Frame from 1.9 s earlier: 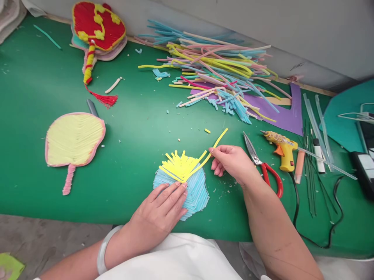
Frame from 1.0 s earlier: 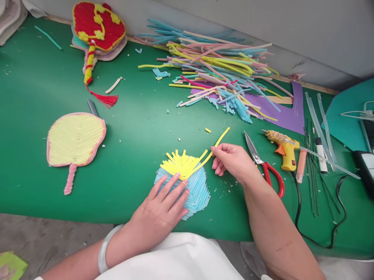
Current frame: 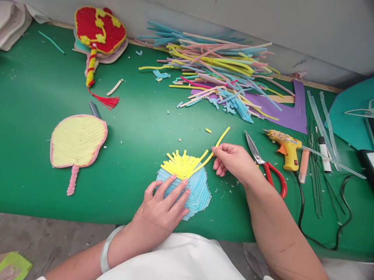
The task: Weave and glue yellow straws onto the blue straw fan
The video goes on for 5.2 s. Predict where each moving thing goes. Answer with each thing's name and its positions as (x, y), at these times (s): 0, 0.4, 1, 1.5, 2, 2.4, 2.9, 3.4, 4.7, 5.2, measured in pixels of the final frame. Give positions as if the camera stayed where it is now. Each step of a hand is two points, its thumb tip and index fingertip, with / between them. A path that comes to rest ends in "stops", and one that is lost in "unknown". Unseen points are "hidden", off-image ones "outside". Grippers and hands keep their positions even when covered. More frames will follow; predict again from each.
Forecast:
long yellow pipe cleaner straw: (212, 154) (211, 152) (208, 153) (206, 151) stops
left hand: (187, 205)/(190, 194) (188, 205)/(189, 194) (187, 205)/(190, 193) (187, 205)/(190, 193) (188, 205)/(190, 193) (188, 205)/(189, 193) (188, 205)/(190, 193) (188, 205)/(190, 193) (172, 196)/(175, 176) (175, 198)/(174, 173)
right hand: (210, 148)/(216, 157) (208, 146)/(214, 154) (204, 151)/(210, 156) (202, 162)/(206, 160) (202, 158)/(205, 162) (202, 157)/(206, 161) (204, 153)/(209, 158) (201, 161)/(196, 162) stops

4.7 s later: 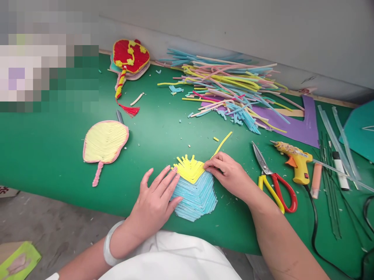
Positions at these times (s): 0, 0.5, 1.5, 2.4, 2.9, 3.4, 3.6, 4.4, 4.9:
left hand: (180, 195)/(185, 177) (183, 198)/(183, 175) (176, 169)/(180, 171) (177, 169)/(180, 171) (177, 168)/(180, 171) (177, 169)/(180, 172) (177, 169)/(180, 172) (187, 196)/(190, 171) (195, 205)/(194, 178)
right hand: (208, 167)/(204, 169) (208, 167)/(204, 169) (208, 166)/(204, 169) (208, 166)/(204, 169) (210, 166)/(207, 166) (199, 176)/(196, 177) stops

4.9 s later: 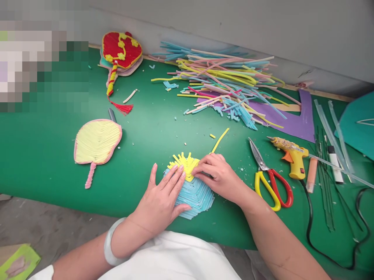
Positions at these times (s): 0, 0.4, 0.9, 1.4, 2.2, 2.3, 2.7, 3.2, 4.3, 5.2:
long yellow pipe cleaner straw: (212, 152) (212, 153) (213, 151) (217, 162) stops
left hand: (191, 204)/(190, 176) (206, 202)/(198, 169) (209, 205)/(201, 169) (192, 199)/(196, 194) (161, 186)/(164, 174) (163, 187)/(164, 173) (173, 195)/(171, 174) (192, 205)/(197, 182) (191, 204)/(188, 177) (207, 202)/(207, 204)
right hand: (196, 172)/(192, 174) (219, 150)/(215, 150) (218, 151)/(214, 150) (220, 150)/(216, 150) (173, 210)/(174, 173) (172, 211)/(174, 172) (193, 199)/(205, 165) (187, 202)/(192, 173) (186, 203)/(191, 175) (169, 221)/(175, 192)

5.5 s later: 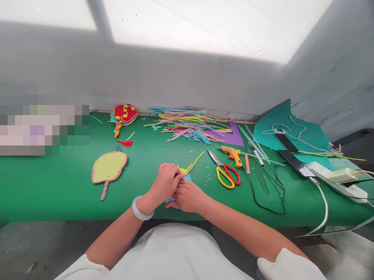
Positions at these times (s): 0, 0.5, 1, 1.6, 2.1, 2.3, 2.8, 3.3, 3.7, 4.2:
left hand: (180, 173)/(179, 178) (156, 155)/(153, 164) (172, 177)/(176, 168) (177, 189)/(179, 175) (173, 185)/(177, 174) (173, 184)/(177, 175) (175, 183)/(178, 176) (161, 143)/(164, 134) (150, 181)/(155, 174) (130, 170)/(134, 167)
right hand: (164, 208)/(166, 191) (197, 176)/(191, 166) (180, 184)/(180, 171) (175, 192)/(176, 174) (177, 196)/(175, 175) (176, 198)/(175, 178) (179, 198)/(176, 184) (176, 195)/(175, 179) (177, 193)/(176, 178) (177, 192)/(175, 175)

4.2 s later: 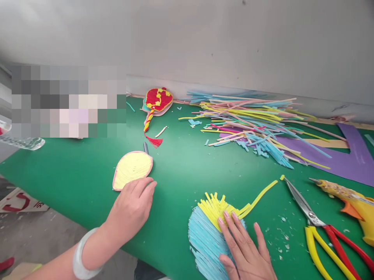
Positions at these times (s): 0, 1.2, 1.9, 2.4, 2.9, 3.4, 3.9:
left hand: (151, 190)/(157, 185) (212, 251)/(222, 226) (209, 248)/(220, 223) (216, 256)/(223, 227) (225, 262)/(221, 221) (228, 239)/(228, 209) (237, 252)/(234, 216)
right hand: (218, 252)/(220, 221) (288, 262)/(302, 228) (276, 262)/(277, 229) (251, 259)/(259, 221) (211, 251)/(217, 213) (224, 246)/(232, 210) (257, 221)/(249, 205)

